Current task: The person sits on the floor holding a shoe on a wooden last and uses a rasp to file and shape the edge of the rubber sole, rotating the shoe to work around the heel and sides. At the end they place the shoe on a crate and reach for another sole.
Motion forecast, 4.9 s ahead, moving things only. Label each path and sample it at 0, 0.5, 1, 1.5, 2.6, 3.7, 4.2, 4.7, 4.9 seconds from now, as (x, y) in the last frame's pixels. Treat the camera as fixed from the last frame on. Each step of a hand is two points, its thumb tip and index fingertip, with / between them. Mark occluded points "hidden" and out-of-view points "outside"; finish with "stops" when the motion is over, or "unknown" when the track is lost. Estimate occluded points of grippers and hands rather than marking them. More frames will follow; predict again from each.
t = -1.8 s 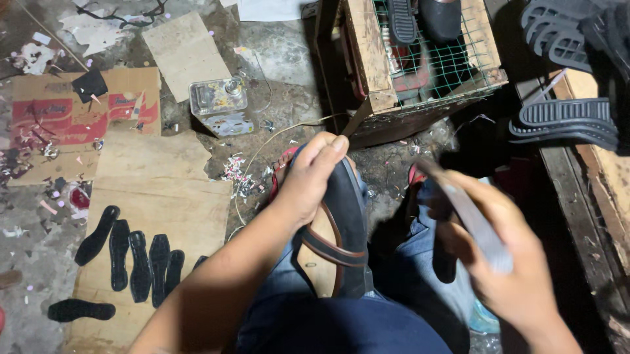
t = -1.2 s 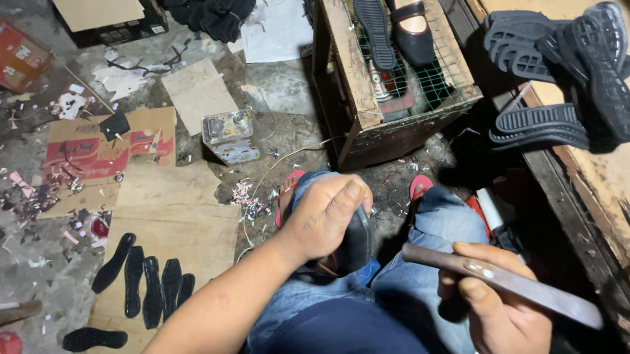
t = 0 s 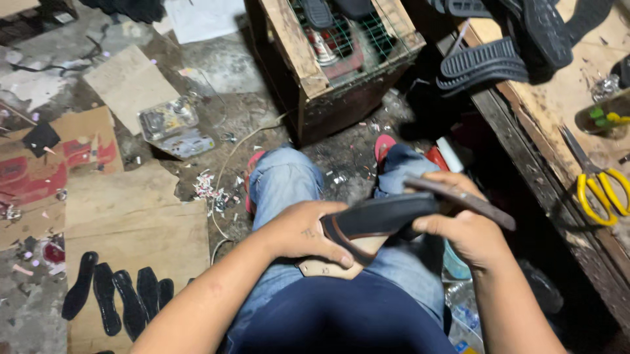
black strap shoe on wooden last: (366, 226) (353, 188) (362, 179) (361, 179) (344, 183) (292, 223) (308, 232) (331, 242) (331, 241)
cobbler's hammer with long rasp-like metal head: (459, 199) (455, 195) (446, 192) (450, 192) (425, 166) (444, 226) (393, 275) (394, 263) (400, 266)
left hand: (343, 265)/(350, 224) (339, 179)/(341, 170) (344, 175)/(347, 160) (346, 203)/(352, 157) (333, 204)/(318, 169) (276, 148)/(285, 152) (288, 178)/(288, 178) (326, 203)/(317, 196) (328, 200)/(320, 192)
right hand: (418, 228)/(428, 181) (425, 231)/(426, 228) (431, 224)/(437, 225) (441, 245)/(443, 252) (415, 249)/(413, 244) (423, 258)/(436, 239) (369, 275)/(379, 257) (371, 263)/(378, 253) (374, 267)/(379, 252)

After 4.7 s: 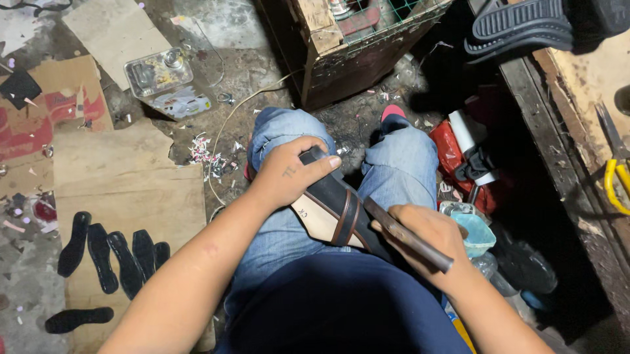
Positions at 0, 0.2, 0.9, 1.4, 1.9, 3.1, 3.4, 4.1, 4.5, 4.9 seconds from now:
cobbler's hammer with long rasp-like metal head: (406, 234) (413, 237) (408, 233) (439, 279) (435, 268) (435, 256) (425, 240) (403, 209) (391, 195) (356, 156)
left hand: (334, 166)/(324, 158) (337, 162)/(328, 153) (335, 164)/(326, 154) (331, 165)/(324, 156) (338, 169)/(331, 162) (337, 164)/(332, 160) (336, 154)/(334, 153) (327, 148)/(329, 154) (320, 130)/(329, 144) (317, 126)/(322, 147)
right hand: (381, 233)/(389, 222) (384, 237)/(391, 221) (383, 230)/(386, 214) (417, 275)/(416, 259) (399, 259)/(408, 252) (401, 251)/(408, 248) (392, 236)/(400, 227) (379, 212)/(378, 203) (371, 194)/(371, 184) (342, 159)/(343, 149)

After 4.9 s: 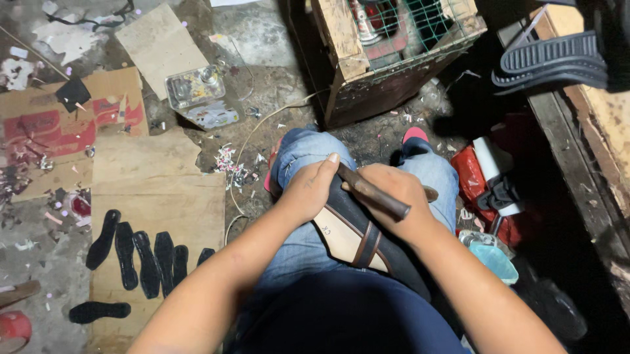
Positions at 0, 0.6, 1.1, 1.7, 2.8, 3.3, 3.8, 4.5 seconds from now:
black strap shoe on wooden last: (358, 231) (382, 249) (398, 252) (363, 199) (360, 143) (358, 182) (336, 236) (329, 245)
cobbler's hammer with long rasp-like metal head: (371, 192) (462, 272) (519, 295) (461, 281) (448, 231) (455, 262) (444, 290) (417, 297)
left hand: (335, 157)/(338, 176) (387, 248)/(383, 186) (413, 282)/(405, 194) (365, 234)/(388, 164) (368, 173)/(381, 107) (362, 217)/(375, 144) (352, 262)/(351, 203) (348, 271)/(354, 216)
right hand: (356, 193)/(358, 184) (415, 258)/(426, 252) (465, 270)/(480, 261) (406, 262)/(430, 253) (407, 213)/(414, 194) (400, 236)/(415, 220) (392, 270)/(404, 248) (370, 273)/(382, 261)

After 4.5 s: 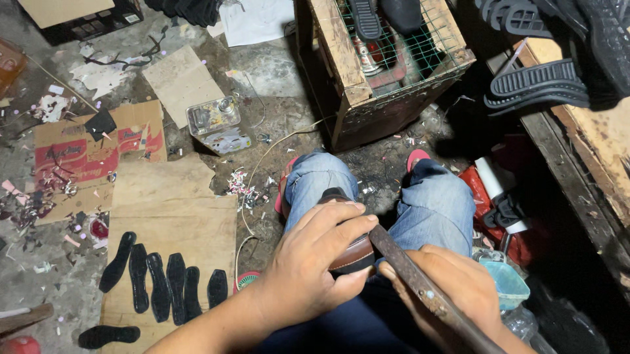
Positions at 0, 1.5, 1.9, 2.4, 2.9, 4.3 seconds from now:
black strap shoe on wooden last: (346, 246) (381, 228) (392, 239) (385, 239) (385, 246) (350, 215)
cobbler's hammer with long rasp-like metal head: (428, 293) (463, 293) (471, 292) (470, 308) (495, 264) (428, 225)
left hand: (364, 271)/(368, 218) (399, 239)/(389, 175) (416, 262)/(412, 194) (406, 270)/(403, 203) (413, 296)/(394, 208) (380, 280)/(350, 207)
right hand: (384, 273)/(395, 262) (424, 271)/(448, 265) (432, 270)/(455, 266) (430, 293)/(444, 272) (444, 259)/(441, 218) (396, 242)/(387, 211)

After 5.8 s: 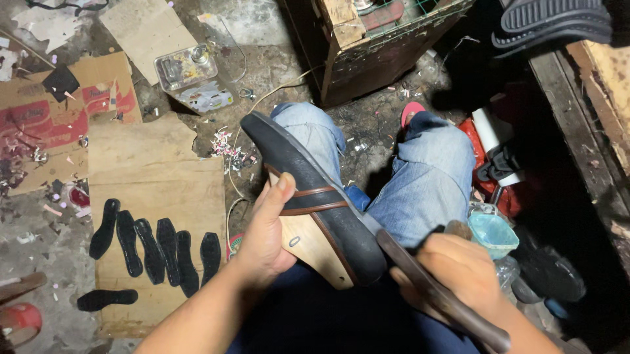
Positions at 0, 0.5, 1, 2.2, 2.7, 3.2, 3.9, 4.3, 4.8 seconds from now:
black strap shoe on wooden last: (313, 202) (316, 203) (327, 205) (324, 202) (343, 112) (302, 88) (311, 89) (289, 84) (310, 103)
cobbler's hammer with long rasp-like metal head: (435, 291) (450, 312) (443, 301) (449, 254) (475, 183) (440, 259) (431, 250) (417, 256) (458, 190)
left hand: (284, 177)/(305, 164) (279, 177)/(315, 176) (297, 178)/(316, 162) (282, 177)/(327, 181) (335, 178)/(360, 114) (283, 150)/(341, 91) (304, 170)/(342, 114) (272, 139)/(312, 87) (289, 147)/(332, 93)
right hand: (395, 274)/(416, 272) (408, 287)/(437, 292) (408, 280)/(435, 284) (405, 253)/(409, 240) (442, 173)/(432, 159) (400, 242)/(420, 233) (384, 226)/(410, 215) (384, 240)/(402, 229) (397, 190)/(398, 162)

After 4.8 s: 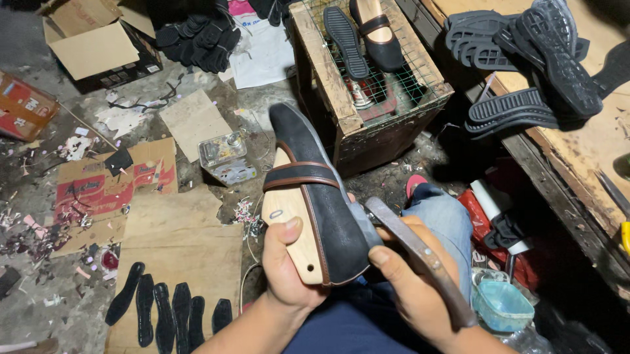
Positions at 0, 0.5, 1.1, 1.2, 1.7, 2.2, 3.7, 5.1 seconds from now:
black strap shoe on wooden last: (310, 192) (309, 183) (301, 176) (310, 180) (320, 175) (318, 177) (307, 177) (309, 184)
cobbler's hammer with long rasp-like metal head: (423, 256) (416, 255) (392, 304) (399, 294) (398, 297) (422, 258) (405, 288) (422, 250)
left hand: (295, 222)/(326, 185) (301, 239)/(327, 200) (290, 225)/(306, 180) (300, 227)/(316, 187) (307, 224)/(322, 181) (305, 229)/(344, 192) (296, 219)/(315, 182) (300, 228)/(336, 195)
right hand: (377, 255)/(378, 233) (379, 251)/(385, 237) (375, 301)/(377, 277) (378, 292)/(376, 269) (392, 297)/(394, 284) (388, 266)/(392, 238) (374, 273)/(386, 267) (384, 250)/(381, 232)

